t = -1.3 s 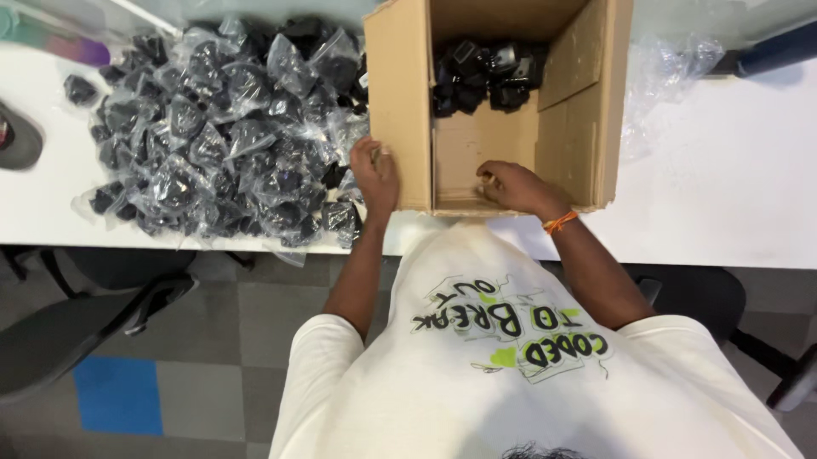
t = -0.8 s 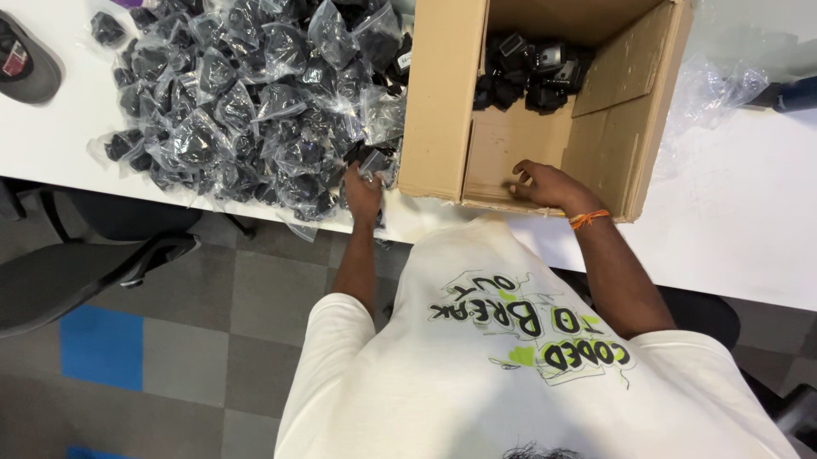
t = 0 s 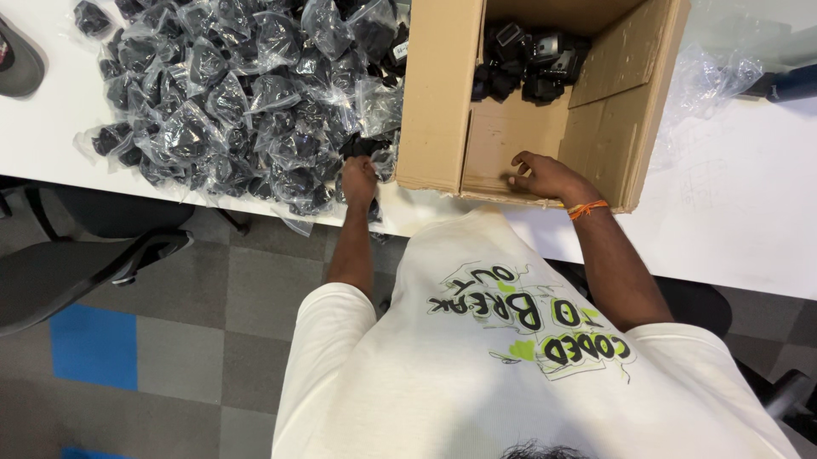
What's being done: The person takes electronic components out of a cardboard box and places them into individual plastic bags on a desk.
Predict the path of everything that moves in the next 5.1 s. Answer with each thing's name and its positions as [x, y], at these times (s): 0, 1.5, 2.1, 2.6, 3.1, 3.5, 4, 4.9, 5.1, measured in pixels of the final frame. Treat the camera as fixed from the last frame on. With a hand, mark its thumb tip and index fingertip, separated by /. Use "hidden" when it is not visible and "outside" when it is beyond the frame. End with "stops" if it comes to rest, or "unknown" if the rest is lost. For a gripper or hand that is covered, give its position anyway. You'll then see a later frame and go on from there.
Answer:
black plastic component: hidden [434, 80] [500, 136] [507, 145] [508, 141] [507, 139] [513, 115] [499, 125] [499, 123]
small clear plastic bag: hidden [430, 85] [504, 127] [511, 137] [511, 133] [509, 135] [511, 125] [506, 124] [513, 135]
left hand: [368, 164]/[368, 159] [422, 90]/[415, 79] [512, 119]/[503, 109] [517, 130]/[513, 122] [511, 131]/[512, 122] [513, 130]/[512, 125] [508, 129]/[508, 125] [512, 132]/[517, 123] [520, 142]/[525, 129]
right hand: [511, 182]/[516, 165] [516, 143]/[516, 134] [514, 138]/[518, 125] [514, 143]/[517, 131] [514, 138]/[514, 136] [512, 141]/[509, 133] [515, 131]/[524, 136] [516, 131]/[513, 130] [512, 145]/[508, 140]

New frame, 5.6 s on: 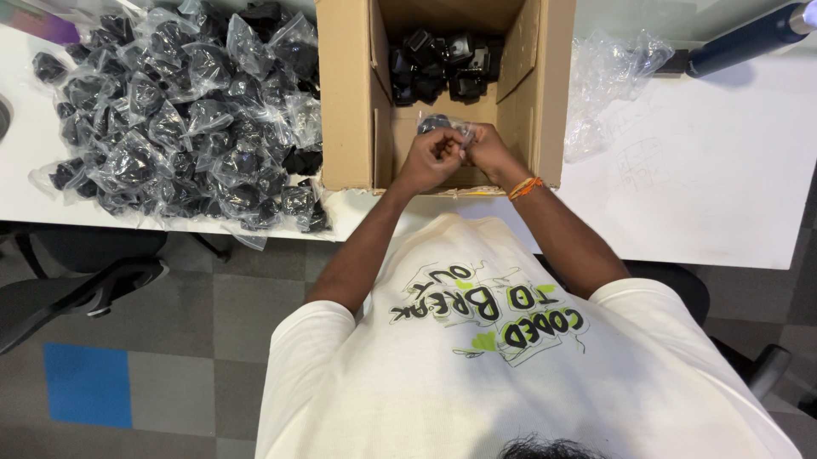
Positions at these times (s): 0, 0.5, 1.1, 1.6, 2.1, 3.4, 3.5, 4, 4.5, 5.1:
black plastic component: [435, 126] [448, 132] [450, 143] [445, 144] [457, 136] [441, 83] [435, 67] [412, 107] [406, 120] [406, 120]
small clear plastic bag: [446, 130] [454, 134] [449, 142] [448, 144] [457, 137] [437, 173] [436, 171] [435, 163] [433, 150] [605, 104]
left hand: [459, 152]/[463, 145] [426, 123]/[427, 108] [435, 134]/[430, 132] [418, 135]/[420, 132] [442, 133]/[441, 123] [419, 171]/[424, 161] [417, 170]/[423, 160] [418, 165]/[424, 158] [413, 159]/[421, 140] [423, 154]/[415, 127]
right hand: [453, 148]/[450, 141] [458, 129]/[446, 119] [451, 144]/[447, 137] [448, 151]/[442, 134] [456, 134]/[449, 133] [434, 96]/[438, 84] [428, 82]/[433, 66] [417, 120]/[423, 95] [430, 116]/[432, 103] [613, 90]/[623, 90]

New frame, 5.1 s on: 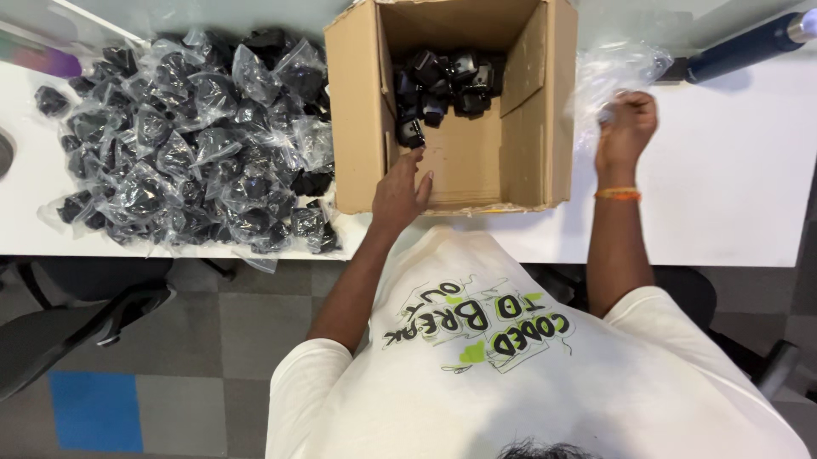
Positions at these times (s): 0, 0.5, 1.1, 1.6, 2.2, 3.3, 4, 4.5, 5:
small clear plastic bag: [609, 115] [639, 77] hidden hidden hidden hidden hidden hidden hidden
black plastic component: [308, 222] [308, 222] [308, 222] [309, 227] [294, 206] [436, 165] [439, 174] [438, 167] [444, 177]
small clear plastic bag: [308, 221] [308, 221] [308, 221] [308, 227] [292, 206] [439, 155] [442, 167] [434, 162] [446, 171]
left hand: [430, 175]/[421, 149] [423, 169]/[421, 155] [303, 232]/[279, 244] [339, 233]/[309, 234] [285, 215]/[285, 217] [436, 155]/[438, 155] [442, 163]/[442, 162] [423, 150]/[421, 151] [444, 162]/[445, 163]
right hand: [616, 101]/[626, 101] [624, 71]/[627, 65] [457, 188]/[455, 182] [457, 190]/[457, 183] [454, 189]/[453, 184] [455, 165]/[459, 147] [454, 174]/[446, 162] [445, 176]/[462, 177] [452, 177]/[448, 157]

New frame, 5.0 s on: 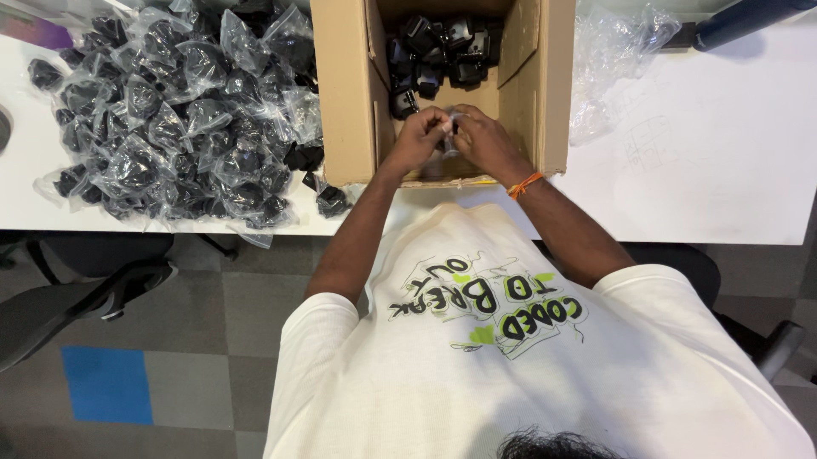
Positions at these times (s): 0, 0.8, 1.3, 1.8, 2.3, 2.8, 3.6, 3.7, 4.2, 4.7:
black plastic component: [447, 138] [442, 112] [442, 119] [443, 121] [435, 110] [435, 120] [441, 109] [442, 109] [433, 103] [435, 105]
small clear plastic bag: [448, 131] [454, 116] [447, 120] [446, 121] [435, 109] [435, 120] [440, 109] [441, 109] [433, 100] [435, 102]
left hand: [447, 124]/[448, 126] [421, 97]/[434, 96] [426, 103]/[431, 104] [423, 101]/[422, 98] [404, 94]/[404, 95] [410, 95]/[409, 95] [431, 106]/[431, 88] [433, 108]/[433, 90] [433, 107]/[426, 85] [427, 101]/[423, 83]
right hand: [454, 137]/[451, 116] [453, 137]/[455, 90] [451, 136]/[447, 121] [455, 126]/[451, 134] [455, 129]/[453, 128] [447, 138]/[444, 123] [460, 120]/[455, 101] [457, 121]/[457, 102] [446, 138]/[456, 95] [456, 130]/[453, 125]

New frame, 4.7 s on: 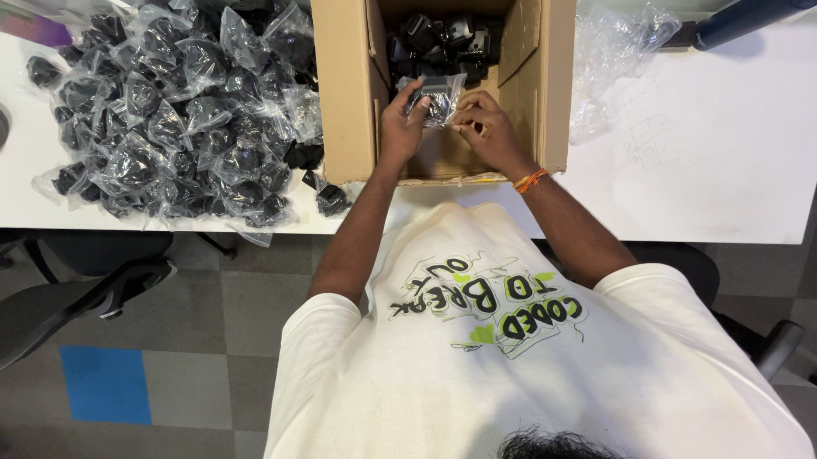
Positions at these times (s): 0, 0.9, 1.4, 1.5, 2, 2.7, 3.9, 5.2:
black plastic component: [435, 105] [436, 103] [451, 104] [455, 104] [455, 107] [482, 89] [475, 99] [475, 99]
small clear plastic bag: [435, 101] [439, 103] [443, 103] [446, 103] [444, 102] [433, 133] [438, 130] [615, 72]
left hand: [428, 100]/[423, 82] [427, 101]/[424, 85] [439, 112]/[439, 94] [439, 113]/[440, 96] [440, 116]/[437, 109] [430, 152]/[428, 145] [425, 147]/[429, 130] [411, 132]/[408, 125]
right hand: [456, 129]/[454, 124] [463, 134]/[442, 117] [456, 127]/[462, 92] [461, 120]/[465, 93] [461, 120]/[468, 99] [481, 108]/[501, 74] [448, 61]/[445, 53] [619, 74]/[621, 71]

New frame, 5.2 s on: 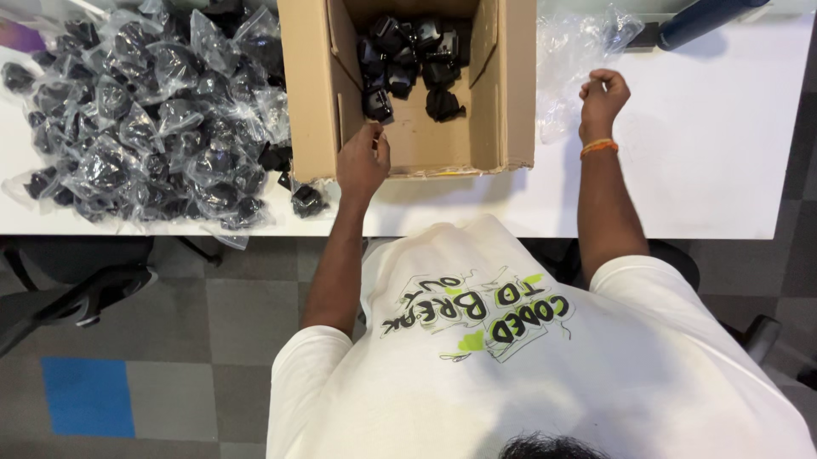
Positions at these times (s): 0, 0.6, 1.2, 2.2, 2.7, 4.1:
black component in clear bag: [308, 201] [308, 201] [325, 196] [336, 180] [417, 123] [427, 127]
left hand: [382, 136]/[379, 129] [288, 181]/[276, 173] [342, 199]/[304, 194] [334, 183]/[345, 168] [413, 149]/[416, 100] [416, 137]/[415, 123]
right hand: [592, 75]/[593, 73] [505, 95]/[506, 90] [446, 134]/[444, 127] [440, 137]/[441, 131] [429, 132]/[433, 106] [442, 114]/[442, 105]

